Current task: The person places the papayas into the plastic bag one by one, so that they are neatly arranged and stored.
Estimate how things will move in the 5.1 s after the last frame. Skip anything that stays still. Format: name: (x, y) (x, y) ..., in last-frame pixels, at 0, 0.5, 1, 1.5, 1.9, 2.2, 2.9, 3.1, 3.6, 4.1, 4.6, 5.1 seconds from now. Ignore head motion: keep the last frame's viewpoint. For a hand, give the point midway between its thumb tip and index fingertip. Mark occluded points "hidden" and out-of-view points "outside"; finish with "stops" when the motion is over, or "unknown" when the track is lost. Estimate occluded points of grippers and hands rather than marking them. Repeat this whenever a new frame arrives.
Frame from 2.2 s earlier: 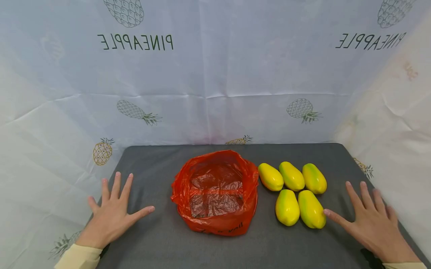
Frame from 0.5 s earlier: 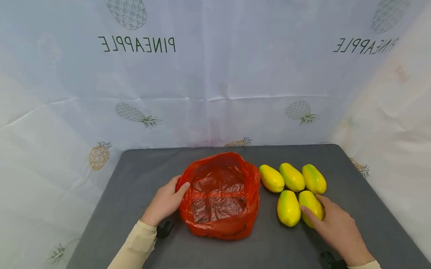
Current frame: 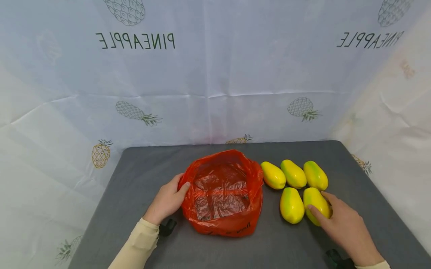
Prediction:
yellow-green papaya: (317, 205) (305, 188) (253, 168) (216, 172) (206, 174) (204, 174) (204, 174) (204, 174) (208, 175) stops
right hand: (320, 201) (306, 185) (253, 166) (214, 171) (204, 174) (203, 175) (203, 175) (203, 176) (219, 166) (264, 179) (289, 196) (290, 196)

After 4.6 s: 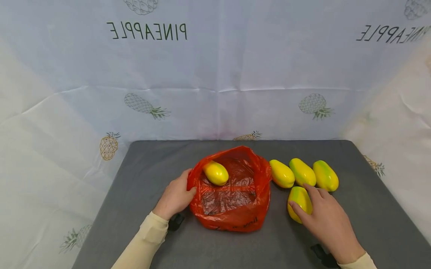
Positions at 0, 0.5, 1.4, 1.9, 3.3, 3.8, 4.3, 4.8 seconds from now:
yellow-green papaya: (300, 203) (298, 203) (297, 203) (297, 204) (233, 179) (210, 195) (206, 198) (206, 199)
right hand: (299, 197) (300, 198) (298, 198) (298, 200) (232, 178) (207, 196) (202, 199) (202, 199)

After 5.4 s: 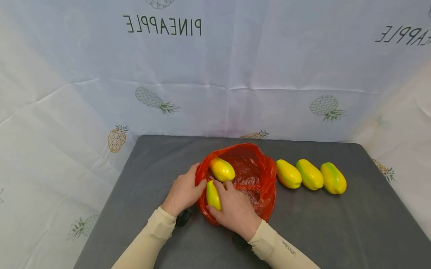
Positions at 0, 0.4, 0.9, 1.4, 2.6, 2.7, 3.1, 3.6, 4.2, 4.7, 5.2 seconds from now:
yellow-green papaya: (333, 178) (333, 178) (333, 178) (333, 178) (334, 177) (333, 176) (333, 176) (334, 177) (339, 176) (344, 174) (339, 171)
right hand: (209, 196) (218, 192) (273, 170) (324, 162) (341, 172) (340, 172) (340, 172) (340, 172) (346, 171) (351, 169) (344, 166)

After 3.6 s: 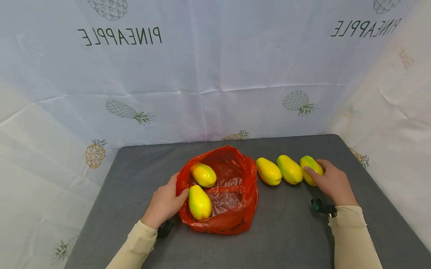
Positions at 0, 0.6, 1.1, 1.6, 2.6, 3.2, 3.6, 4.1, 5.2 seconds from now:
yellow-green papaya: (311, 170) (316, 169) (320, 167) (314, 164) (238, 155) (221, 163) (216, 164) stops
right hand: (316, 165) (322, 164) (326, 162) (318, 159) (237, 152) (219, 163) stops

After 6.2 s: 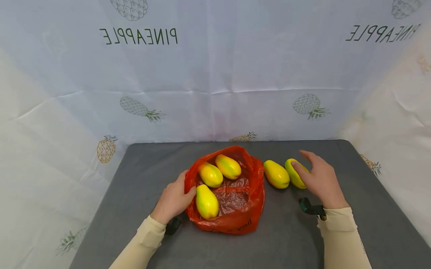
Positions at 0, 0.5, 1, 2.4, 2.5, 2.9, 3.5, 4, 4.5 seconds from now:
yellow-green papaya: (296, 173) (297, 172) (297, 173) (297, 173) (298, 173) (302, 170) (281, 165) (233, 172) (226, 191)
right hand: (299, 159) (302, 165) (301, 167) (302, 168) (302, 168) (305, 164) (280, 162) (232, 170) (224, 190)

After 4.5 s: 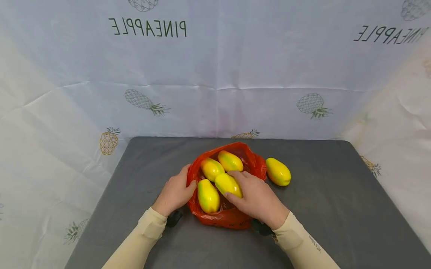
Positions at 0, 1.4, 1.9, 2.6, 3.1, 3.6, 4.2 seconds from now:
yellow-green papaya: (228, 187) (232, 202) (231, 205) (235, 204) stops
right hand: (227, 185) (231, 205) (230, 209) (236, 188) (275, 155) (275, 161) (278, 167)

